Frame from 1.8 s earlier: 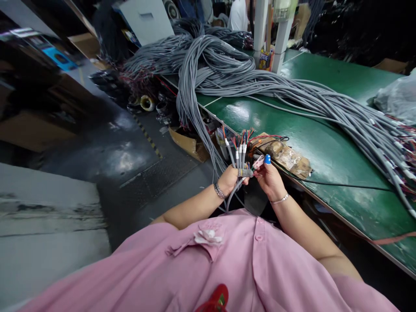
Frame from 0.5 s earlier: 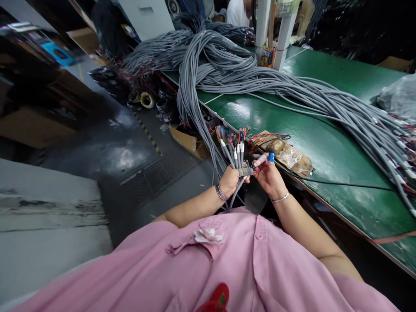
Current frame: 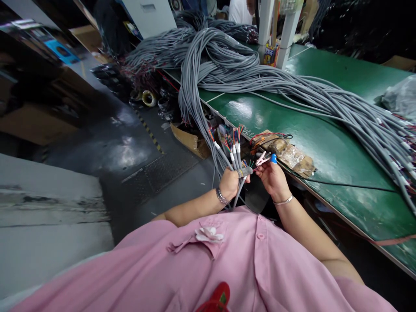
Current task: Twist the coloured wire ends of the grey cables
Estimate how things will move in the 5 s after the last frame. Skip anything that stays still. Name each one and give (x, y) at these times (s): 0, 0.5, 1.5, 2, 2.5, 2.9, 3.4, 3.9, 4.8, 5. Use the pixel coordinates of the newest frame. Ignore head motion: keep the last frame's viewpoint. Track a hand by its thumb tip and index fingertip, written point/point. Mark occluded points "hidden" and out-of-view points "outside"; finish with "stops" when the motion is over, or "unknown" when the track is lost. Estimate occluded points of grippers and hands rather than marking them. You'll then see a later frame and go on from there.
left hand: (250, 169)/(248, 175) (251, 169)/(249, 175) (254, 171)/(251, 174) (251, 173)/(249, 176) (246, 170)/(244, 173) (250, 166)/(248, 173) (250, 167)/(248, 172) (248, 172)/(245, 177) (253, 178)/(248, 182) (252, 177)/(247, 181)
right hand: (272, 156)/(262, 160) (272, 153)/(262, 158) (268, 154)/(262, 159) (275, 157)/(263, 162) (271, 164)/(260, 167) (269, 156)/(262, 161) (268, 153)/(263, 158) (267, 165)/(255, 168) (253, 176)/(252, 173) (253, 175)/(252, 174)

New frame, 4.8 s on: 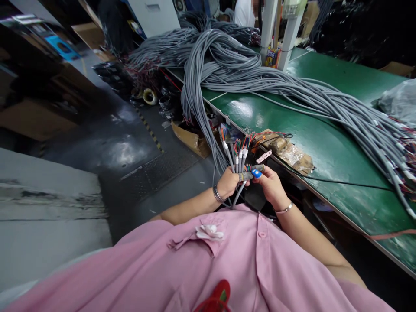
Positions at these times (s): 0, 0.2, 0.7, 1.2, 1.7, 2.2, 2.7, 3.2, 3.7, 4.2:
left hand: (254, 174)/(249, 178) (253, 173)/(248, 178) (249, 168)/(245, 171) (251, 169)/(247, 172) (249, 166)/(245, 171) (254, 165)/(249, 168) (255, 166)/(251, 169) (252, 168)/(247, 170) (252, 162)/(248, 167) (250, 166)/(245, 168)
right hand: (254, 172)/(253, 170) (254, 171)/(253, 170) (255, 170)/(257, 172) (254, 168)/(255, 169) (256, 174)/(255, 174) (270, 155)/(262, 160) (272, 150)/(263, 157) (274, 154)/(262, 158) (267, 155)/(264, 158) (274, 154)/(262, 160)

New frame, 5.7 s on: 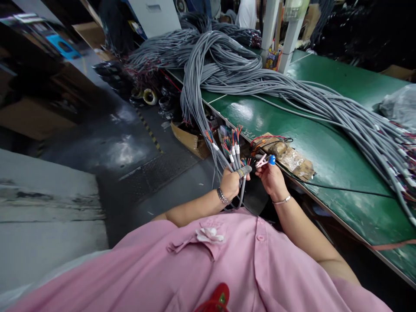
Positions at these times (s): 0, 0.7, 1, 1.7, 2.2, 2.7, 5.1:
bunch of grey cables with coloured wire ends: (231, 159) (237, 161) (234, 166) (236, 170) (232, 168) (229, 164) (208, 175)
left hand: (250, 166)/(246, 171) (254, 169)/(249, 173) (252, 174)/(247, 175) (252, 179)/(247, 181) (250, 176)/(245, 181) (248, 172)/(245, 177) (225, 184)/(229, 181)
right hand: (273, 158)/(261, 163) (273, 157)/(264, 160) (267, 168)/(256, 171) (253, 175)/(252, 175) (253, 176)/(253, 177) (257, 177)/(255, 177) outside

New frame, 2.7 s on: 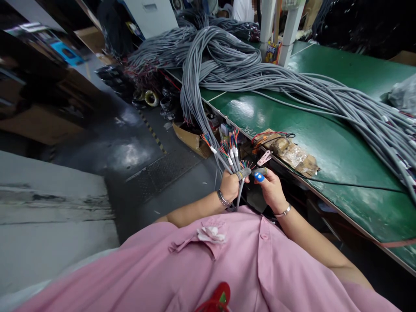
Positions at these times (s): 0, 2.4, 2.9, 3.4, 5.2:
bunch of grey cables with coloured wire ends: (230, 162) (209, 174) (199, 185) (216, 182) (183, 163)
left hand: (249, 170)/(246, 175) (226, 183)/(230, 180) (216, 193)/(220, 191) (230, 190)/(238, 193) (203, 171)/(207, 171)
right hand: (258, 175)/(257, 175) outside unknown

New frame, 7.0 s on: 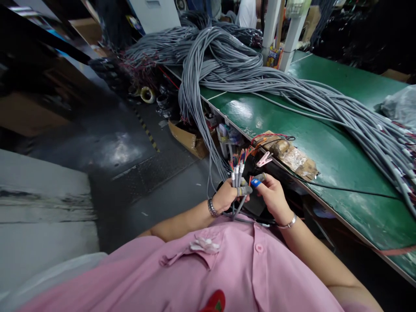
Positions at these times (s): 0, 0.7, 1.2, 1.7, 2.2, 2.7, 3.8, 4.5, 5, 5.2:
bunch of grey cables with coloured wire ends: (237, 175) (236, 176) (235, 173) (227, 171) (233, 171) (226, 168) (237, 160) (238, 158) (234, 161) (234, 159)
left hand: (253, 188)/(248, 192) (252, 188)/(246, 192) (251, 186)/(246, 190) (245, 180)/(243, 186) (249, 183)/(245, 188) (243, 177)/(243, 183) (253, 178)/(251, 180) (255, 173)/(253, 176) (252, 174)/(250, 178) (252, 173)/(250, 176)
right hand: (253, 182)/(255, 184) (249, 182)/(251, 184) (250, 182)/(251, 183) (250, 189)/(250, 190) (249, 179)/(250, 180) (248, 175)/(248, 179) (274, 160)/(264, 165) (277, 154)/(263, 161) (272, 157)/(264, 161) (276, 156)/(264, 160)

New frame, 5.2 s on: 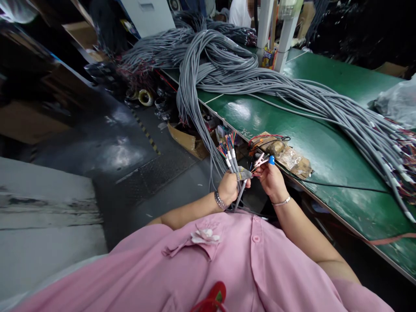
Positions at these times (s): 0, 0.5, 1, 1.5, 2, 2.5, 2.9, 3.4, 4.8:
left hand: (249, 174)/(248, 177) (250, 173)/(248, 176) (249, 174)/(247, 177) (248, 172)/(248, 175) (250, 172)/(249, 174) (246, 174)/(246, 176) (248, 170)/(247, 173) (249, 171)/(248, 174) (249, 182)/(246, 185)
right hand: (271, 157)/(261, 161) (270, 154)/(261, 159) (274, 156)/(260, 162) (268, 158)/(261, 161) (267, 156)/(261, 159) (270, 158)/(261, 161) (269, 158)/(261, 161) (267, 156)/(261, 159) (255, 185)/(254, 180)

